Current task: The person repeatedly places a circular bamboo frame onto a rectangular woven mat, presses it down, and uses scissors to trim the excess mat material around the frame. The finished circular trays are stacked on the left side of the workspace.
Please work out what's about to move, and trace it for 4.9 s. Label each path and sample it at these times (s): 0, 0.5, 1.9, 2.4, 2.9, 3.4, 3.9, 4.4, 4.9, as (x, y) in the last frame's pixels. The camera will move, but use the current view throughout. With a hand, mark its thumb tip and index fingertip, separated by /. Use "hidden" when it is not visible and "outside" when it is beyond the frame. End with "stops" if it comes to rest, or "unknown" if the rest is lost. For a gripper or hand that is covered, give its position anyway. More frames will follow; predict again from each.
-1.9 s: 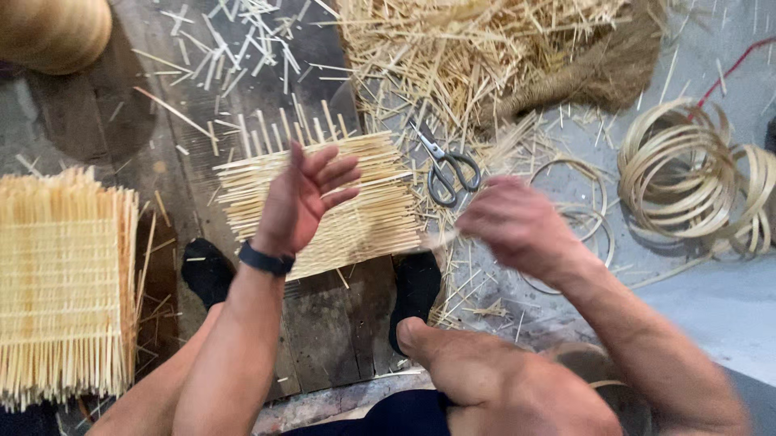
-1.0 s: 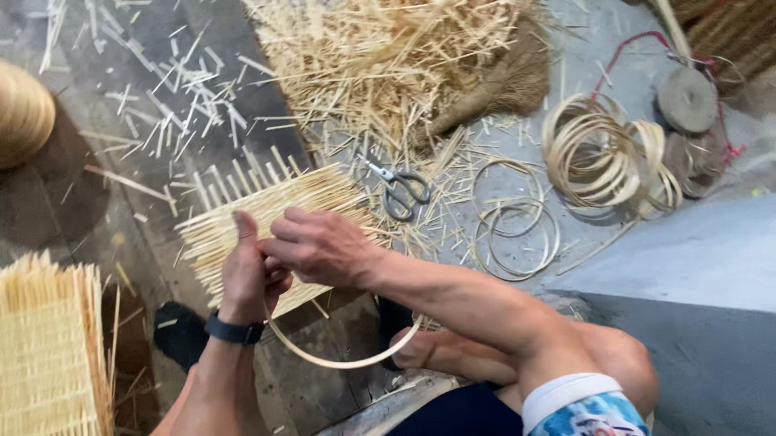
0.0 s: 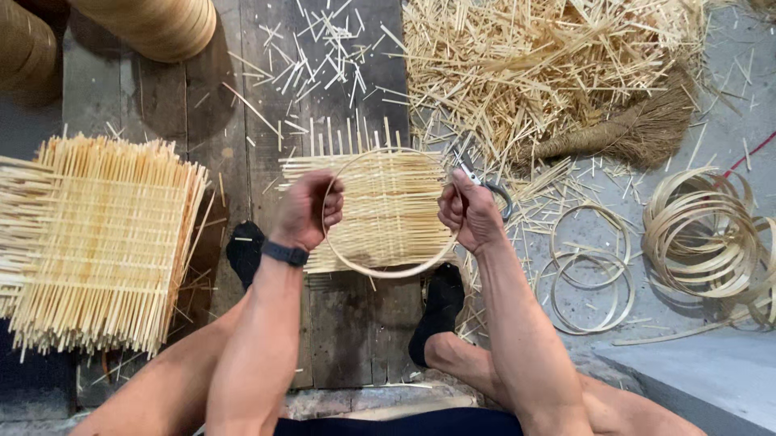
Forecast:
bamboo hoop: (390, 212) (380, 197) (361, 210) (365, 217) (366, 207) (363, 208) (365, 217) (392, 179) (377, 210)
woven bamboo mat: (370, 208) (370, 208) (370, 208) (370, 208) (364, 200) (363, 201) (364, 216) (394, 184) (383, 214)
round wooden mold: hidden hidden hidden hidden hidden hidden hidden (390, 201) (378, 212)
left hand: (327, 169)/(331, 190) (310, 165)/(313, 189) (312, 211)/(308, 208) (317, 216)/(310, 211) (351, 160)/(352, 156) (347, 161)/(348, 159) (355, 165)/(352, 173) (376, 185)/(373, 160) (360, 242)/(348, 221)
right hand: (459, 173)/(448, 197) (456, 166)/(459, 195) (406, 201)/(411, 195) (408, 205)/(414, 200) (335, 260)/(331, 216) (346, 251)/(337, 215) (377, 170)/(381, 176) (527, 174)/(534, 178) (482, 229)/(501, 212)

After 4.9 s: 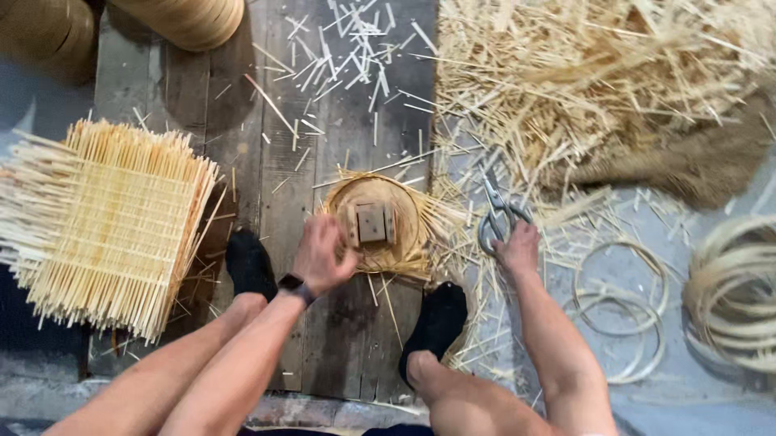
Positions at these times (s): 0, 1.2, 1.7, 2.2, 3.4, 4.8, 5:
bamboo hoop: (373, 220) (378, 228) (381, 233) (382, 241) (374, 235) (368, 236) (367, 236)
woven bamboo mat: (378, 225) (378, 232) (381, 238) (382, 246) (370, 235) stops
round wooden mold: (375, 223) (380, 229) (384, 234) (384, 242) (376, 234) (369, 236) (368, 236)
metal scissors: (500, 208) (464, 233) (452, 231) (443, 220) (440, 223) (419, 210) (434, 217)
left hand: (353, 252)/(342, 229) (393, 250)/(367, 196) (394, 259)/(383, 201) (382, 270)/(396, 209) (388, 255)/(358, 203) (391, 258)/(382, 208) (382, 266)/(390, 215)
right hand: (495, 242)/(518, 226) (448, 246)/(464, 259) (460, 238)/(471, 240) (455, 234)/(474, 220) (445, 224)/(464, 221) (446, 227)/(457, 211) (441, 225)/(458, 209)

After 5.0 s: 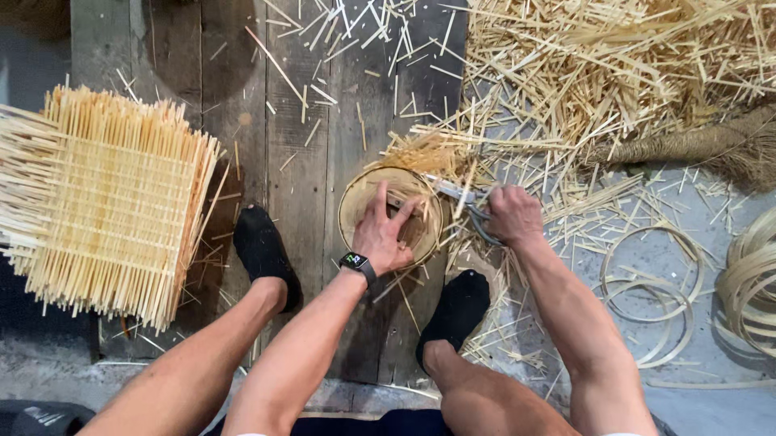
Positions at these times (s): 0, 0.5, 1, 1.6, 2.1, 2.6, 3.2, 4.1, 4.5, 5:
bamboo hoop: (392, 219) (388, 218) (397, 220) (404, 228) (409, 235) (407, 228) (401, 212) (377, 209) (357, 109) hidden
woven bamboo mat: (392, 217) (388, 218) (397, 220) (404, 228) (409, 235) (407, 228) (401, 212) (377, 209) (357, 109) hidden
round wooden mold: (393, 219) (390, 218) (397, 221) (402, 233) (409, 240) (405, 229) (401, 212) (440, 239) (483, 242) (416, 207)
metal scissors: (466, 199) (467, 203) (458, 194) (525, 200) stops
left hand: (406, 251)/(418, 198) (428, 229)/(393, 181) (420, 251)/(424, 199) (407, 183)/(400, 172) (425, 181)/(420, 177) (365, 213)/(359, 206) (378, 244)/(382, 239) (333, 185)/(340, 187) (329, 163)/(330, 154) (373, 196)/(366, 181)
right hand: (470, 204)/(491, 187) (477, 210)/(492, 191) (472, 204)/(488, 198) (492, 227)/(516, 209) (456, 227)/(462, 228) (451, 241)/(446, 245) (439, 240)/(438, 246) (472, 243)/(452, 233) (516, 253)/(495, 238) (459, 224)/(445, 213)

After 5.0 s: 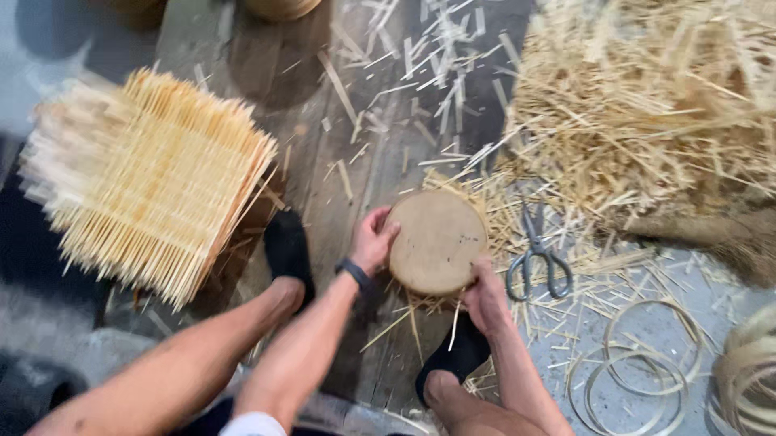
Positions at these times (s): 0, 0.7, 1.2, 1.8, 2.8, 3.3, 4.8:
woven bamboo mat: (164, 188) (147, 182) (417, 232) (413, 232) (415, 223) (424, 222) (424, 222)
bamboo hoop: (637, 392) (637, 392) (637, 392) (637, 392) (691, 398) (531, 265) (438, 228)
left hand: (399, 224)/(393, 210) (197, 175)/(186, 156) (407, 296)/(413, 271) (401, 283)/(427, 243) (402, 294)/(438, 242) (427, 187)/(463, 199) (372, 176)/(386, 174)
right hand: (477, 262)/(464, 250) (475, 257)/(470, 253) (465, 256)/(468, 246) (464, 256)/(469, 248) (635, 375)/(641, 372) (633, 283)/(609, 271) (518, 212)/(498, 217)

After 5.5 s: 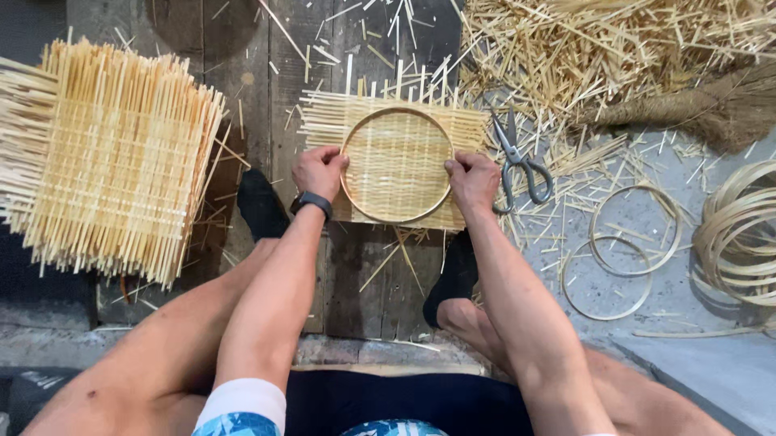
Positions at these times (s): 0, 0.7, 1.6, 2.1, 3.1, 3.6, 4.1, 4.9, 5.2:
metal scissors: (518, 163) (518, 163) (518, 163) (518, 163) (518, 163) (518, 172) (525, 178) (474, 171) (473, 170)
woven bamboo mat: (394, 157) (394, 157) (411, 160) (403, 175) (429, 157) (403, 167) (403, 178) (415, 182) (414, 182)
bamboo hoop: (398, 166) (399, 168) (410, 154) (401, 158) (441, 171) (412, 165) (413, 171) (421, 175) (422, 173)
left hand: (344, 159)/(338, 151) (348, 161)/(340, 155) (400, 109)/(399, 103) (400, 116)/(399, 122) (425, 170)/(421, 155) (416, 184)/(377, 147) (420, 205)/(403, 142) (442, 200)/(417, 144) (438, 209)/(427, 150)
right hand: (449, 163)/(456, 155) (451, 164)/(460, 159) (370, 220)/(378, 169) (414, 115)/(413, 113) (594, 176)/(602, 179) (508, 208)/(537, 190) (493, 206)/(500, 207) (481, 189)/(502, 183) (485, 185)/(503, 177)

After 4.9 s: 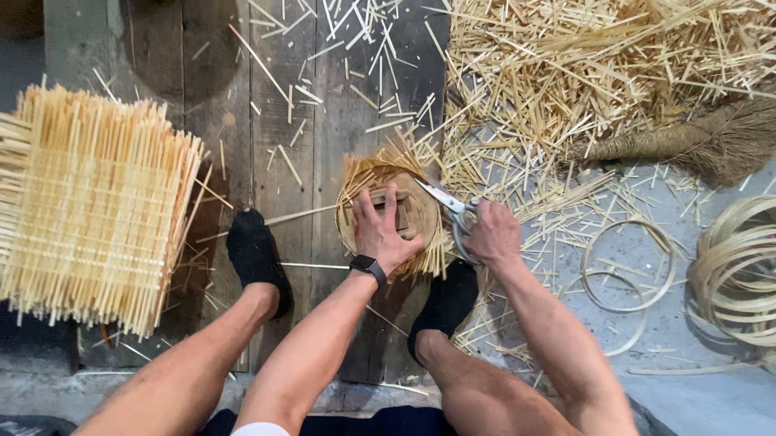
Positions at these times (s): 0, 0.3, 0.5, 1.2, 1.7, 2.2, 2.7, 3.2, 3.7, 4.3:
metal scissors: (453, 206) (452, 204) (467, 208) (453, 204) (462, 207) (454, 203) (444, 196) (451, 205) (456, 206) (437, 203)
left hand: (419, 236)/(392, 180) (414, 245)/(401, 187) (403, 256)/(409, 195) (415, 234)/(405, 190) (405, 244)/(384, 195) (397, 252)/(377, 188) (391, 260)/(398, 196) (390, 255)/(400, 199) (412, 232)/(379, 183) (399, 264)/(413, 219)
right hand: (463, 221)/(485, 215) (468, 217)/(487, 208) (473, 214)/(488, 208) (463, 213)/(484, 203) (475, 214)/(488, 204) (477, 208)/(488, 199) (466, 209)/(482, 200) (466, 214)/(481, 203) (455, 214)/(475, 199) (453, 216)/(473, 196)

